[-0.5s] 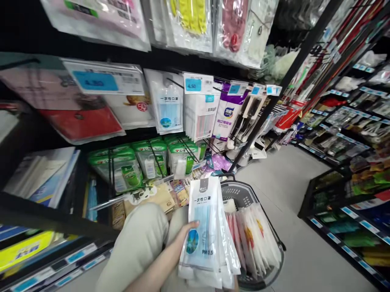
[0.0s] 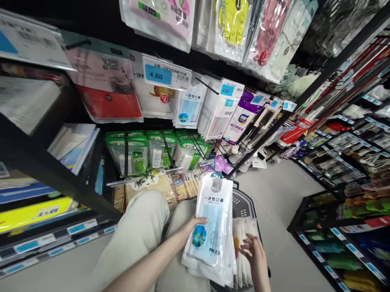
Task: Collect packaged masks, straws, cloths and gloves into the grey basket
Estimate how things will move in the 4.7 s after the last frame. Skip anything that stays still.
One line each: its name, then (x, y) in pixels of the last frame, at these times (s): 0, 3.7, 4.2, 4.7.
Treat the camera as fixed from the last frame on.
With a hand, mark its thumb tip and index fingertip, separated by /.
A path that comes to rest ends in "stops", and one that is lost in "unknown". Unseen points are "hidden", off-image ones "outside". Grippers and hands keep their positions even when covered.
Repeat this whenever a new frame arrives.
disposable mask packet: (210, 223) (206, 224) (212, 221) (223, 227)
disposable mask packet: hidden hidden (190, 226) (202, 230)
bunch of disposable mask packets: (229, 247) (194, 192) (191, 194) (192, 199)
left hand: (208, 222)/(212, 218) (202, 214)/(203, 206) (200, 213)/(201, 204) (204, 217)/(200, 205)
right hand: (250, 235)/(243, 234) (212, 232)/(225, 227) unknown

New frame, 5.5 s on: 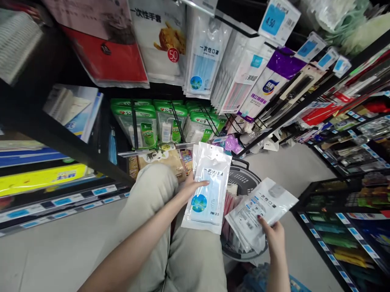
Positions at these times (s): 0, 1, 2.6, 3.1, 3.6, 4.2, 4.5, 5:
disposable mask packet: (207, 191) (207, 191) (244, 208) (215, 211) (216, 211) (250, 218) (236, 219) (235, 215)
disposable mask packet: hidden hidden hidden (194, 220) (192, 222) (207, 192) stops

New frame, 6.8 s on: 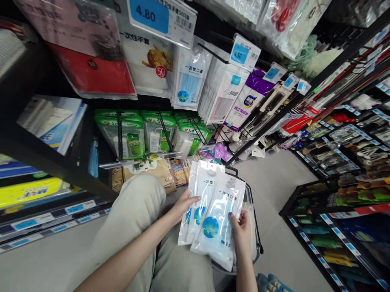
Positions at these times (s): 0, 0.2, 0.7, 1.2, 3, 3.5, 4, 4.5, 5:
disposable mask packet: (219, 221) (212, 223) (206, 211) (234, 212) hidden (227, 229) stops
disposable mask packet: (201, 200) (196, 200) (187, 228) (195, 190) (196, 194) (195, 194) (197, 195) (205, 208) (241, 225)
bunch of disposable mask packets: (189, 207) (184, 211) (182, 238) (179, 177) (182, 179) (182, 179) (185, 177) (192, 187) hidden
left hand: (201, 199)/(199, 188) (200, 197)/(197, 187) (205, 204)/(203, 190) (193, 188)/(189, 179) (195, 190)/(189, 182) (195, 190)/(190, 183) (197, 193)/(192, 184) (203, 202)/(200, 189) (201, 198)/(198, 186)
right hand: (231, 214)/(235, 215) (226, 215)/(230, 214) (207, 208)/(205, 206) (239, 211)/(237, 209) unknown

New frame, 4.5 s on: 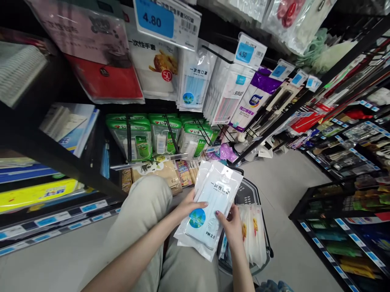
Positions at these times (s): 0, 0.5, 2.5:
disposable mask packet: (211, 209) (249, 228) hidden
left hand: (209, 203)/(206, 190) (207, 199)/(204, 187) (200, 190)/(197, 183)
right hand: (218, 210)/(225, 205) (246, 222)/(253, 217) unknown

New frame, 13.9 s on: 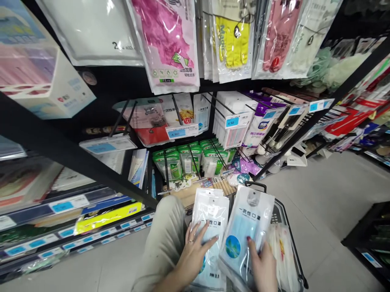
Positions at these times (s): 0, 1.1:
disposable mask packet: (246, 234) (210, 241)
bunch of disposable mask packets: (207, 237) (195, 261)
left hand: (198, 245)/(217, 236) (205, 241)/(209, 232)
right hand: (246, 237)/(247, 233) (221, 245)/(223, 244)

